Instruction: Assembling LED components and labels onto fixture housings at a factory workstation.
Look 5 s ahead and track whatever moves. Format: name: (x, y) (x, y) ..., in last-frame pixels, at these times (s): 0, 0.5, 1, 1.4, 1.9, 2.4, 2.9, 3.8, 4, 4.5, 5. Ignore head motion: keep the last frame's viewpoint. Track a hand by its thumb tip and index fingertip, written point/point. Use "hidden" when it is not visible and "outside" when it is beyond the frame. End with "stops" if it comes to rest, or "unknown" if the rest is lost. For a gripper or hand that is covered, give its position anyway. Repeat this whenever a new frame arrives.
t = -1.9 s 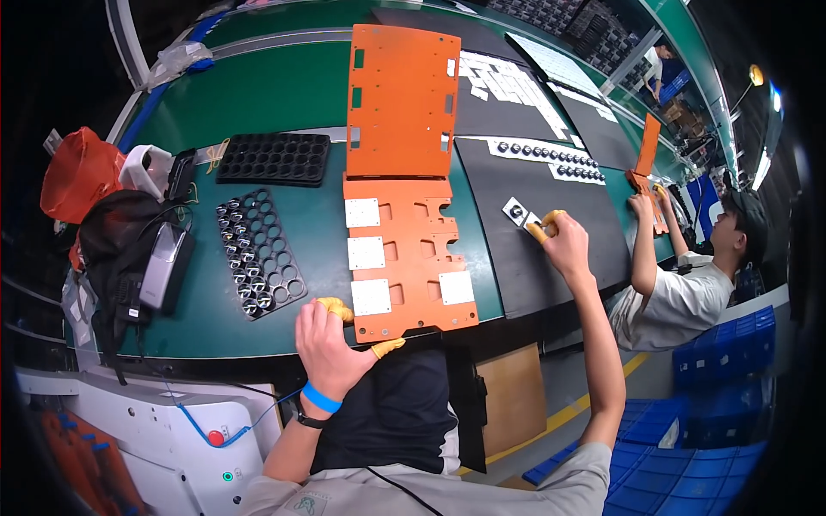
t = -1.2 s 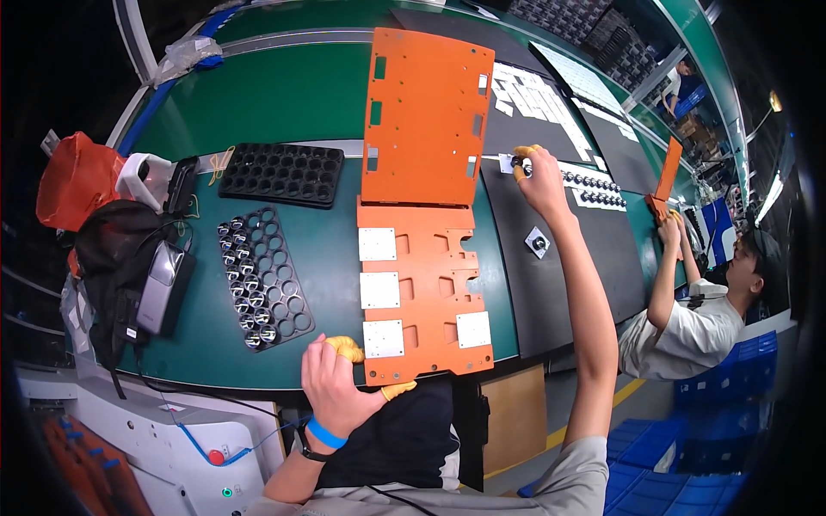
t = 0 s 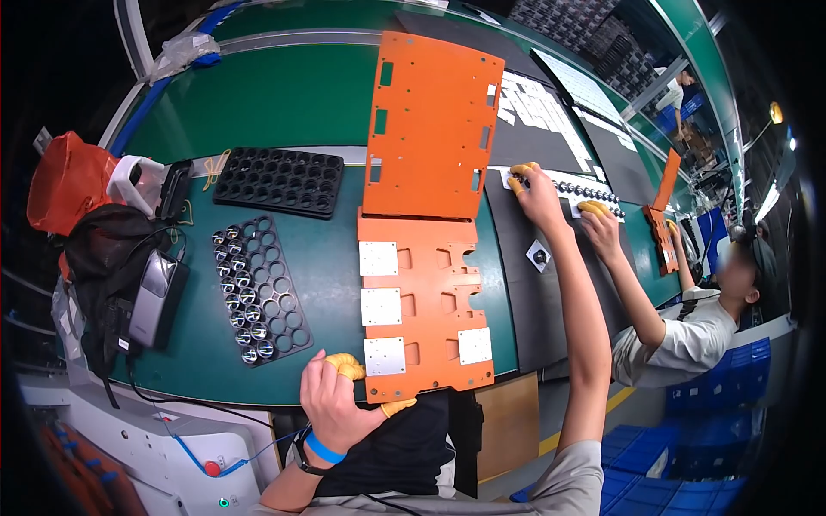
white LED board with black lens: (538, 255) (537, 251) (509, 203) (503, 176) stops
white LED board with black lens: (475, 346) (475, 346) (475, 346) (475, 346) (475, 346) (475, 346) (475, 346) (484, 337) (512, 311) (560, 290) (551, 288)
left hand: (409, 395)/(355, 377) (407, 394)/(356, 371) (407, 396)/(358, 371) (406, 396)/(356, 372) (407, 396)/(360, 373) (408, 395)/(358, 377) (406, 397)/(357, 376) (372, 358)/(354, 358) stops
right hand: (512, 180)/(516, 169) (538, 247)/(556, 248) (516, 211)/(520, 196) (511, 182)/(507, 165) (513, 180)/(508, 167) (506, 180)/(507, 168) (504, 172)/(508, 158) (488, 322)/(488, 341) (510, 308)/(505, 316) (553, 300)/(570, 279) (551, 286)/(561, 275)

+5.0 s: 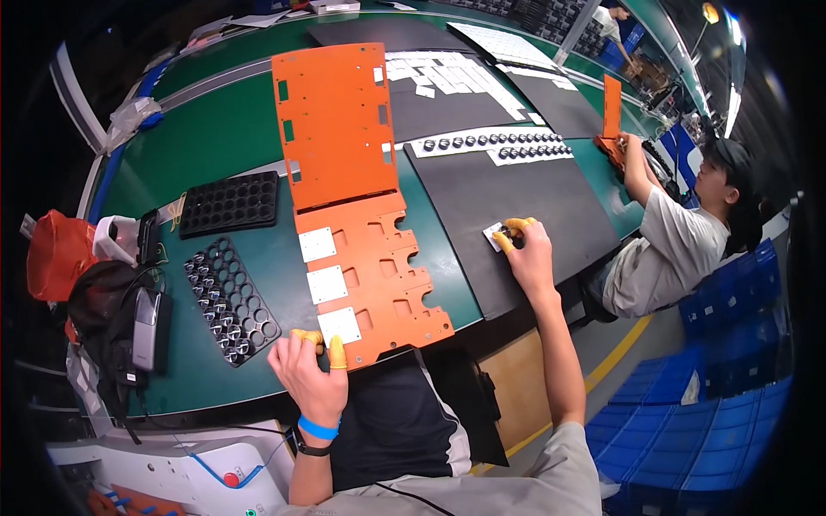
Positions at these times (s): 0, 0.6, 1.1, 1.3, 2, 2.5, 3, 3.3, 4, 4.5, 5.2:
white LED board with black lens: (499, 235) (494, 160) (495, 156) (484, 154) hidden hidden hidden hidden hidden hidden hidden
white LED board with black lens: (339, 326) (339, 326) (339, 326) (339, 326) (310, 361) (303, 377) (304, 366) (309, 364) (309, 365) (312, 367) (356, 380)
white LED board with black lens: (327, 284) (327, 284) (327, 284) (327, 284) (321, 279) (431, 251) (490, 237) (485, 241) (466, 161) stops
left hand: (335, 340)/(320, 347) (343, 343)/(323, 351) (343, 343)/(324, 350) (341, 340)/(324, 347) (311, 363)/(302, 361) (304, 376)/(297, 375) (302, 368)/(295, 361) (303, 366)/(295, 357) (308, 371)/(293, 361) (311, 373)/(309, 359) (341, 380)/(370, 366)
right hand: (502, 234)/(510, 221) (493, 161)/(503, 154) (493, 155)/(505, 147) (456, 178)/(465, 165) (313, 288)/(346, 277) (443, 237)/(430, 238) (506, 213)/(512, 215) (488, 239)/(499, 230) (466, 161)/(477, 155) (439, 189)/(442, 177) (375, 379)/(366, 361)

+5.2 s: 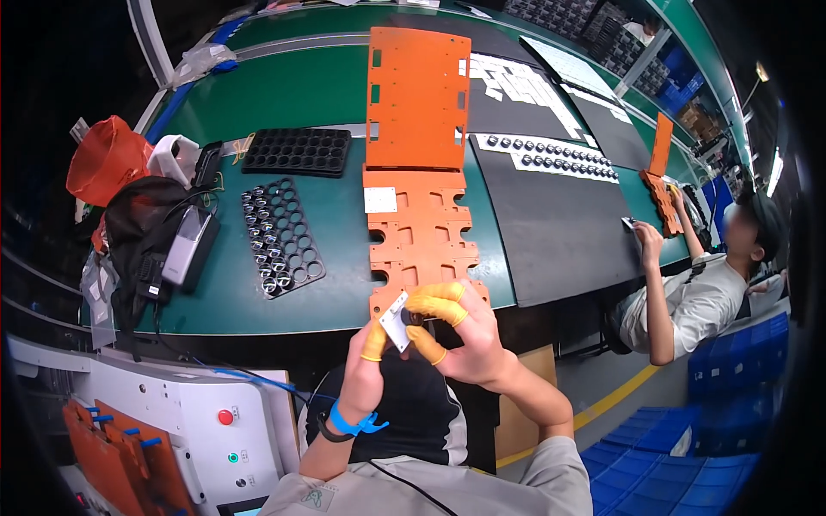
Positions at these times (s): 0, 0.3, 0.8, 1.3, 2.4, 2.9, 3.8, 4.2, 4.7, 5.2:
white LED board with black lens: (399, 321) (409, 332) (527, 169) (517, 162) stops
white LED board with black lens: (379, 200) (379, 200) (379, 200) (379, 200) (503, 173) (513, 184) (501, 158) stops
left hand: (380, 325)/(408, 320) (412, 349)/(413, 311) (375, 304)/(365, 295) (379, 299)/(370, 297) (378, 303)/(371, 295) (374, 295)/(365, 293) (374, 300)/(366, 295) (370, 304)/(363, 298) (364, 312)/(361, 312) (358, 311)/(362, 308)
right hand: (413, 329)/(414, 304) (421, 340)/(420, 311) (518, 172)/(526, 160) (517, 162)/(526, 152) (513, 168)/(513, 175) (513, 184)/(525, 181) (499, 159)/(509, 147) (503, 125)/(517, 110) (496, 100)/(508, 103) (495, 89)/(500, 78)

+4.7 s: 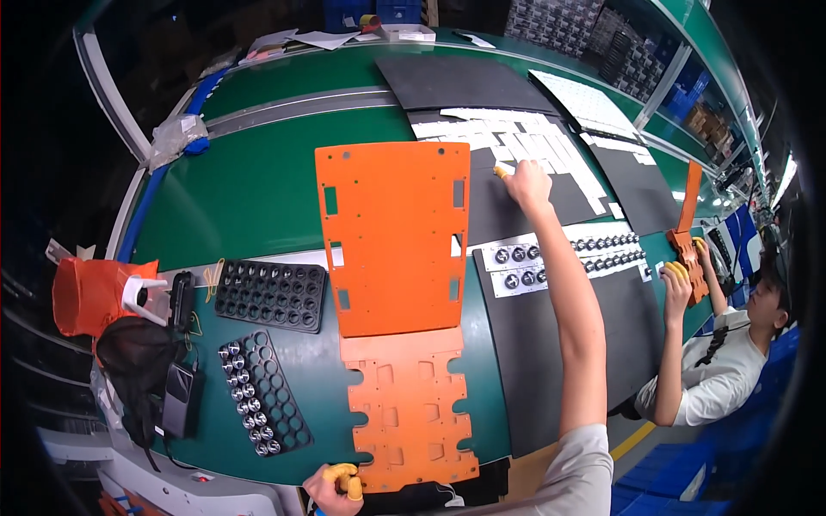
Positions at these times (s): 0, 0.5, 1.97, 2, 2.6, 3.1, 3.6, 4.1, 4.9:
bunch of white square LED boards: hidden hidden (484, 166) (484, 166) (477, 178) (448, 186) (453, 239) (457, 317) (474, 336)
left hand: (353, 470)/(351, 468) (347, 470)/(351, 467) (346, 460)/(348, 458) (346, 460)/(348, 458) (345, 460)/(345, 456) (341, 454)/(342, 453) (415, 446)/(421, 412) (450, 299)/(480, 299) (477, 313)/(499, 308)
right hand: (505, 171)/(519, 171) (503, 153)/(508, 138) (491, 181)/(489, 166) (491, 181)/(489, 166) (485, 191)/(475, 173) (442, 187)/(456, 182) (491, 167)/(489, 161) (501, 282)/(497, 266) (447, 209)/(454, 199)

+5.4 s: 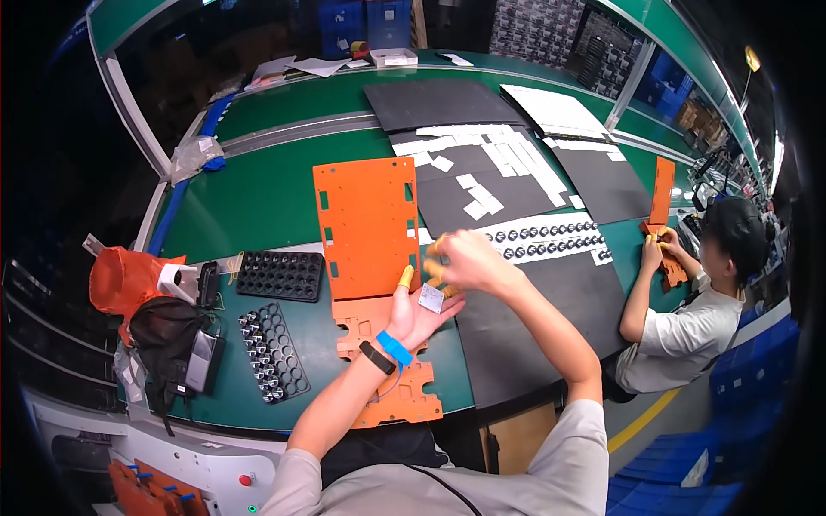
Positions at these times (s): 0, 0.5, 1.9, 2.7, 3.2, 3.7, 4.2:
left hand: (411, 266)/(448, 271) (426, 278)/(451, 278) (422, 274)/(442, 282) (418, 273)/(447, 278) (428, 276)/(450, 285) (422, 269)/(448, 279) (433, 280)/(438, 294)
right hand: (432, 255)/(433, 246) (473, 211)/(479, 205) (428, 274)/(426, 259) (457, 230)/(456, 220) (489, 199)/(494, 200) (440, 263)/(440, 255) (474, 191)/(480, 185)

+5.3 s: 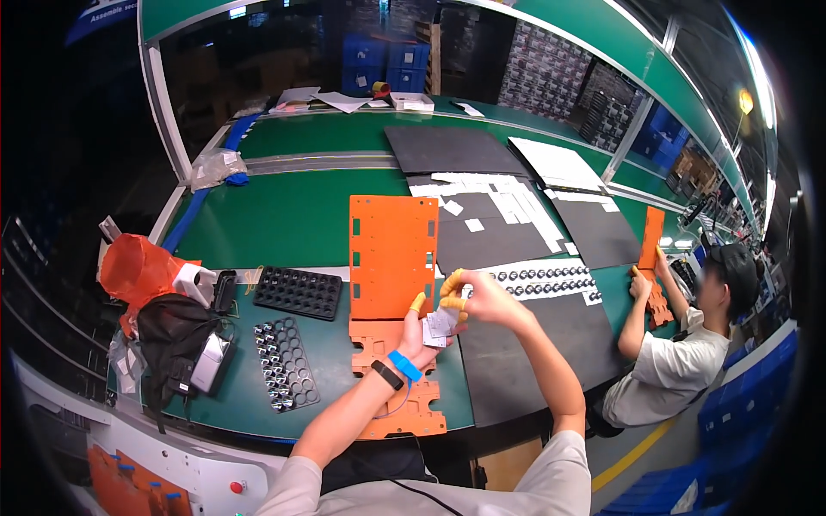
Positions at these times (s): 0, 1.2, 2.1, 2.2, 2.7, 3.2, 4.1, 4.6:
bunch of white square LED boards: (439, 326) (437, 330) (411, 349) (392, 375) (295, 470) (293, 478) (297, 477) (300, 479)
round black-rimmed lens: (287, 404) (287, 404) (287, 404) (287, 404) (287, 404) (292, 398) (311, 468) (315, 472)
left hand: (425, 294)/(456, 305) (436, 302)/(458, 311) (404, 318)/(423, 327) (384, 341)/(405, 354) (282, 454)/(301, 442) (280, 462)/(306, 449) (320, 488)/(300, 451) (325, 486)/(304, 456)
right hand: (447, 294)/(448, 289) (472, 233)/(474, 233) (426, 322)/(427, 311) (416, 329)/(416, 318) (303, 396)/(307, 381) (298, 402)/(305, 388) (324, 471)/(319, 456) (322, 473)/(324, 461)

